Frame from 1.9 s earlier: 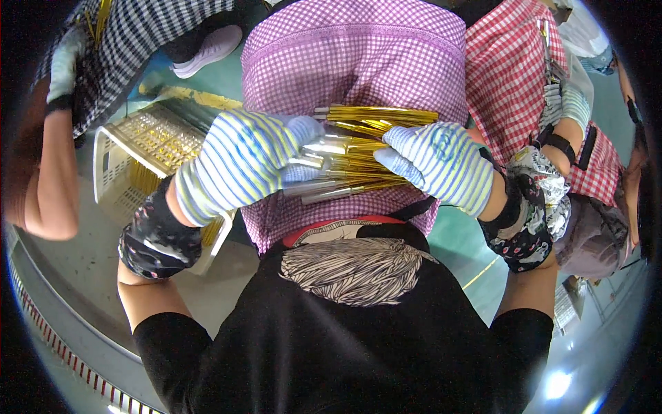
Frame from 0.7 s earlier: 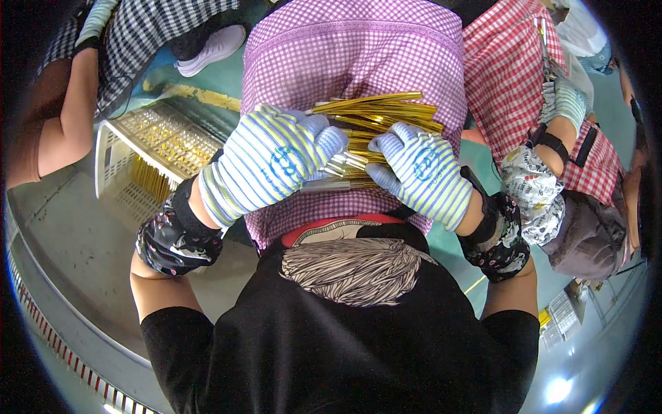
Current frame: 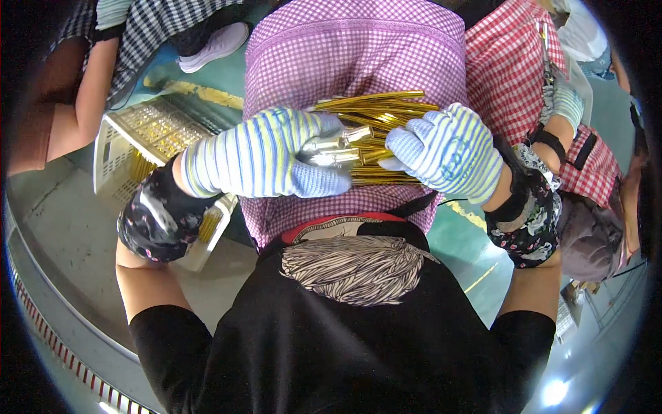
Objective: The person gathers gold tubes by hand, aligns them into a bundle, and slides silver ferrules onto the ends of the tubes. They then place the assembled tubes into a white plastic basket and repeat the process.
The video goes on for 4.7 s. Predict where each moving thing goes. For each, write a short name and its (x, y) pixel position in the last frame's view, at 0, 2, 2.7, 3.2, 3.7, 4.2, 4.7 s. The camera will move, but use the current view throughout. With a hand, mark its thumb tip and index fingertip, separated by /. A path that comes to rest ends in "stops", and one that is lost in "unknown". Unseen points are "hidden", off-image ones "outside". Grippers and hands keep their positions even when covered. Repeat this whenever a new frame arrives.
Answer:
bundle of gold tubes: (374, 138) (370, 152) (396, 160) (389, 159) (381, 142) (382, 149) (380, 143)
bunch of silver ferrules: (333, 147) (400, 45) (543, 138) (504, 134) (488, 96) (525, 45) (536, 46)
left hand: (339, 164)/(348, 144) (376, 94)/(397, 34) (375, 158)/(395, 108) (386, 159)/(381, 122) (366, 139)/(373, 104) (371, 134)/(372, 107) (368, 133)/(367, 107)
right hand: (392, 157)/(399, 138) (347, 88)/(357, 59) (522, 119)/(508, 104) (479, 116)/(467, 104) (462, 97)/(440, 85) (533, 45)/(523, 36) (544, 61)/(539, 48)

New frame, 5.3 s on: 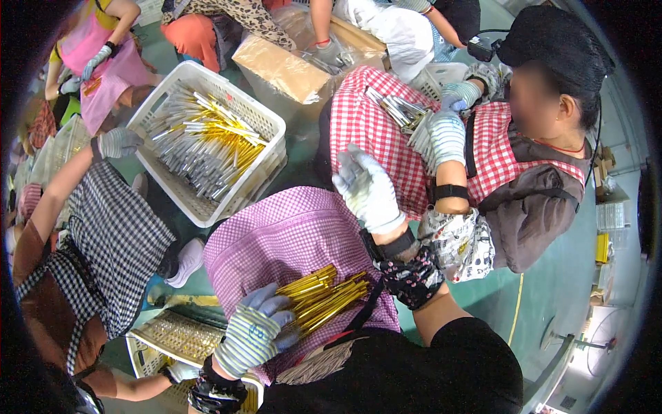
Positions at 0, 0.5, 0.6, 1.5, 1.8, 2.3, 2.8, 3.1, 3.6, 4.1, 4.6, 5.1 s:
bundle of gold tubes: (316, 297) (315, 297) (314, 298) (295, 308) (295, 313) (291, 309) (293, 302) (296, 307) (297, 312) (291, 314) (292, 309) (294, 304)
left hand: (294, 335)/(293, 310) (302, 334)/(296, 320) (302, 334)/(295, 322) (285, 329)/(279, 321) (274, 326)/(269, 313) (259, 319)/(250, 309) (283, 334)/(272, 320) (268, 319)/(265, 309) (283, 321)/(276, 304) (275, 322)/(273, 305) (270, 316)/(264, 302) (272, 327)/(273, 307)
right hand: (364, 153)/(351, 147) (319, 216)/(301, 214) (313, 228)/(295, 224) (310, 310)/(321, 295) (313, 321)/(308, 307) (304, 292)/(288, 282) (318, 310)/(308, 300) (306, 305)/(305, 292) (309, 299)/(317, 284) (306, 306)/(320, 290) (307, 298)/(323, 283) (302, 273)/(287, 261)

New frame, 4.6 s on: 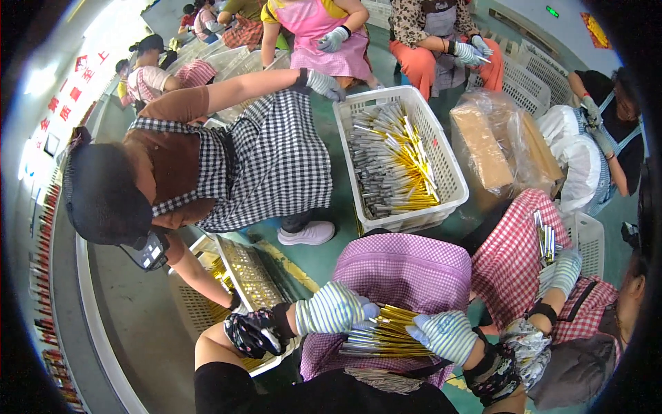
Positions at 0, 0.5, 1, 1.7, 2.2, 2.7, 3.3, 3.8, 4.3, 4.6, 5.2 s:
bunch of silver ferrules: hidden hidden hidden hidden (386, 337) (374, 336) (365, 323) (369, 328) (369, 334) (376, 336) (375, 331)
left hand: (368, 324)/(372, 311) (352, 333)/(369, 320) (359, 334)/(369, 324) (377, 334)/(376, 325) (373, 336)/(382, 328) (357, 341)/(366, 327) (361, 325)/(369, 310) (363, 331)/(371, 317) (363, 338)/(370, 323) (369, 330)/(380, 321) (373, 346)/(382, 332)
right hand: (408, 331)/(423, 330) (414, 313)/(412, 297) (387, 353)/(397, 349) (397, 337)/(407, 333) (408, 346)/(412, 337) (408, 340)/(419, 337) (398, 342)/(400, 331) (402, 335)/(401, 322) (394, 334)/(402, 332) (390, 339)/(399, 331) (410, 338)/(414, 331)

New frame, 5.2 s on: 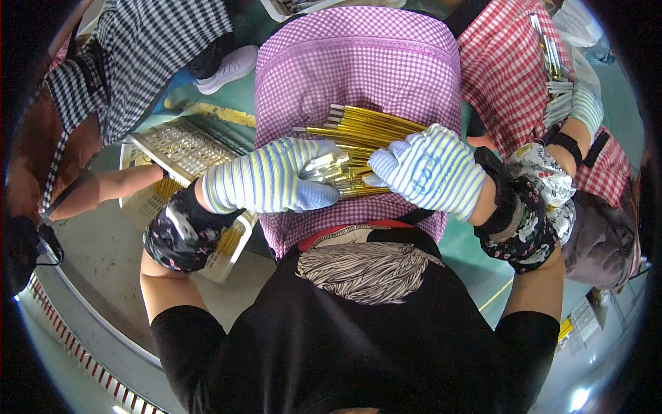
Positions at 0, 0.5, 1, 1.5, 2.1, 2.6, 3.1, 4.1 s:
bundle of gold tubes: (364, 147) (369, 155) (358, 162) (358, 162) (358, 162) (358, 162) (358, 162) (369, 153)
bunch of silver ferrules: (326, 168) (278, 142) (300, 96) (362, 69) (523, 19) (534, 40) (547, 59) (547, 59)
left hand: (328, 193)/(337, 166) (290, 160)/(295, 128) (334, 122)/(335, 92) (383, 111)/(381, 41) (368, 109)/(381, 85) (367, 105)/(379, 82) (360, 111)/(375, 91) (337, 211)/(342, 187)
right hand: (382, 168)/(387, 156) (409, 142)/(415, 130) (358, 133)/(354, 91) (356, 104)/(360, 88) (525, 8)/(519, 9) (553, 54)/(539, 40) (537, 31)/(525, 20) (372, 200)/(372, 181)

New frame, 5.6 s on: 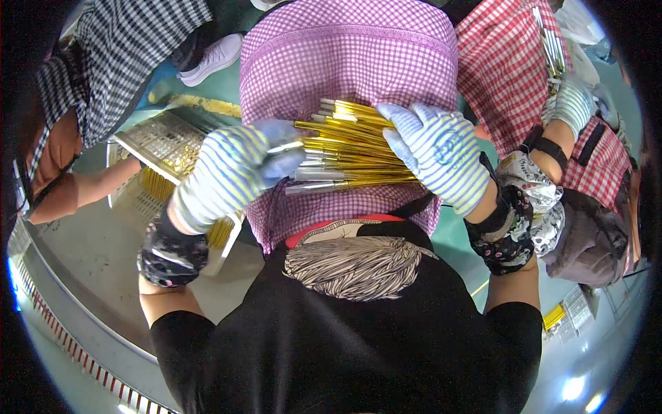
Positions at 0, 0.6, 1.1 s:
bunch of silver ferrules: (283, 148) (342, 178) (342, 185)
left hand: (293, 158)/(291, 140) (322, 187)/(323, 162) (332, 195)/(341, 174)
right hand: (389, 133)/(386, 106) (374, 187)/(377, 170) (369, 188)/(388, 176)

